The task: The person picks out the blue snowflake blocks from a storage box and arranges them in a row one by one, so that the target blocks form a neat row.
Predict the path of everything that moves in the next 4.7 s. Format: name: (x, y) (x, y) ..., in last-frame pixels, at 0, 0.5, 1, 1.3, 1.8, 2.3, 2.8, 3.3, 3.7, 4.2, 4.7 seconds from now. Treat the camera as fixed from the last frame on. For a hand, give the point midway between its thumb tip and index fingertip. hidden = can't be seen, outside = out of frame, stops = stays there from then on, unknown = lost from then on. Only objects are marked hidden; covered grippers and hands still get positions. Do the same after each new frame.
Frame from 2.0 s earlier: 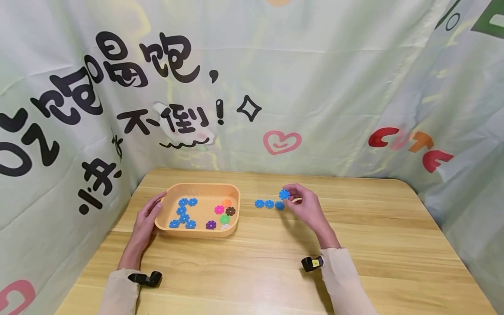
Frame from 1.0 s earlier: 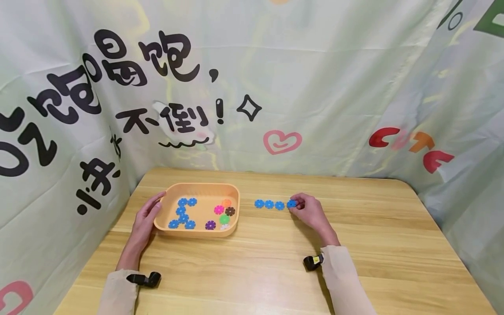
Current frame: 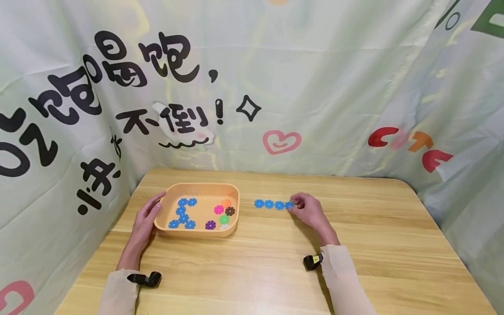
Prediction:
blue snowflake block: (190, 225) (190, 225) (190, 225) (190, 225) (190, 225) (190, 225) (190, 225) (189, 225) (191, 223) (193, 215) (199, 209)
right hand: (295, 204) (283, 198) (257, 202) (239, 201) (214, 205) (197, 211) (192, 220) (193, 226) (194, 224) (196, 214) (202, 208)

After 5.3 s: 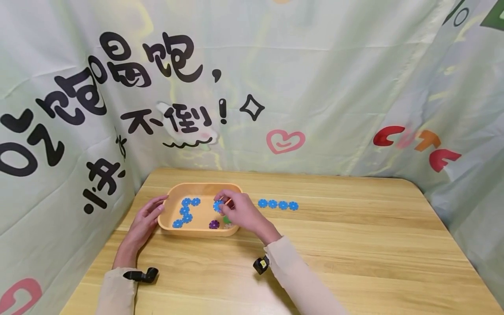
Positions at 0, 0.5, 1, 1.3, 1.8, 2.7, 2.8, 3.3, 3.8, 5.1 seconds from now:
blue snowflake block: (219, 207) (237, 205) (263, 201) (276, 199) (293, 193) (307, 203) (306, 204) (305, 205) (304, 206) hidden
right hand: (220, 206) (239, 204) (265, 202) (278, 201) (297, 196) (311, 204) (310, 205) (309, 207) (309, 207) (291, 201)

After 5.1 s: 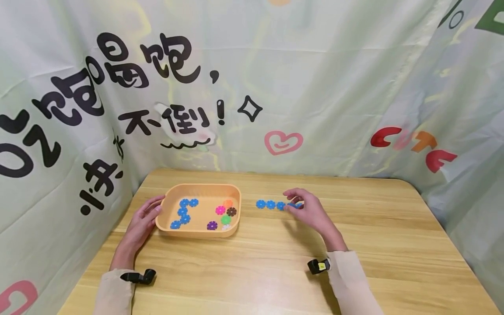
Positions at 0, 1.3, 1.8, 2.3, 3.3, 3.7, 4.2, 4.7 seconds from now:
blue snowflake block: (185, 220) (185, 220) (185, 220) (185, 220) (185, 220) (184, 221) (186, 216) (192, 206)
right hand: (289, 202) (229, 202) (204, 207) (192, 211) (189, 222) (190, 222) (190, 212) (194, 206)

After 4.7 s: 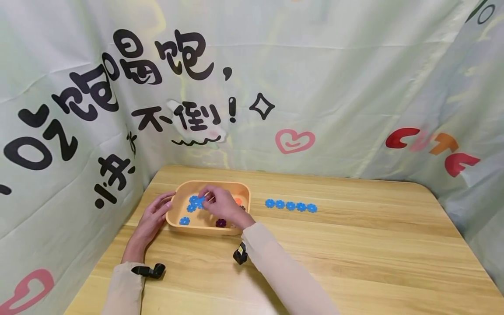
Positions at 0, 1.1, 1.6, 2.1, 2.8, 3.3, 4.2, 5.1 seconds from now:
blue snowflake block: (202, 203) (230, 199) (250, 198) (277, 196) (300, 199) (315, 198) (323, 207) (323, 208)
right hand: (204, 203) (231, 200) (253, 199) (281, 199) (304, 201) (320, 199) (328, 208) (328, 210)

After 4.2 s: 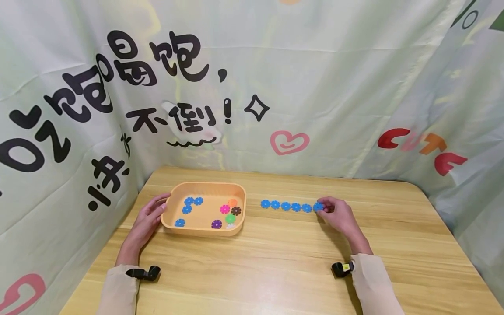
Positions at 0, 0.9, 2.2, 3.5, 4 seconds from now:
right hand: (323, 207) (322, 210) (287, 203) (198, 207) (185, 215)

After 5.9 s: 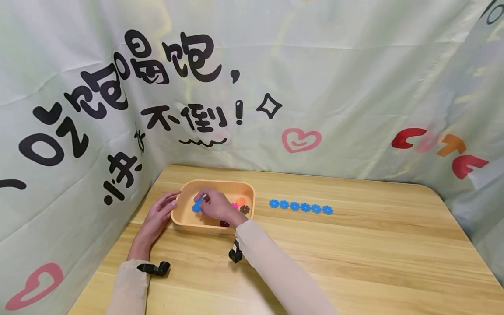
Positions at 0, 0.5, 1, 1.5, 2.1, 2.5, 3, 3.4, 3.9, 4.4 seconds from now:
blue snowflake block: (198, 207) (210, 200) (222, 200) (239, 199) (273, 199) (310, 194) (330, 194) (339, 201) (341, 209) (340, 212)
right hand: (201, 204) (212, 201) (222, 201) (240, 200) (276, 200) (313, 193) (334, 193) (344, 200) (345, 210) (344, 214)

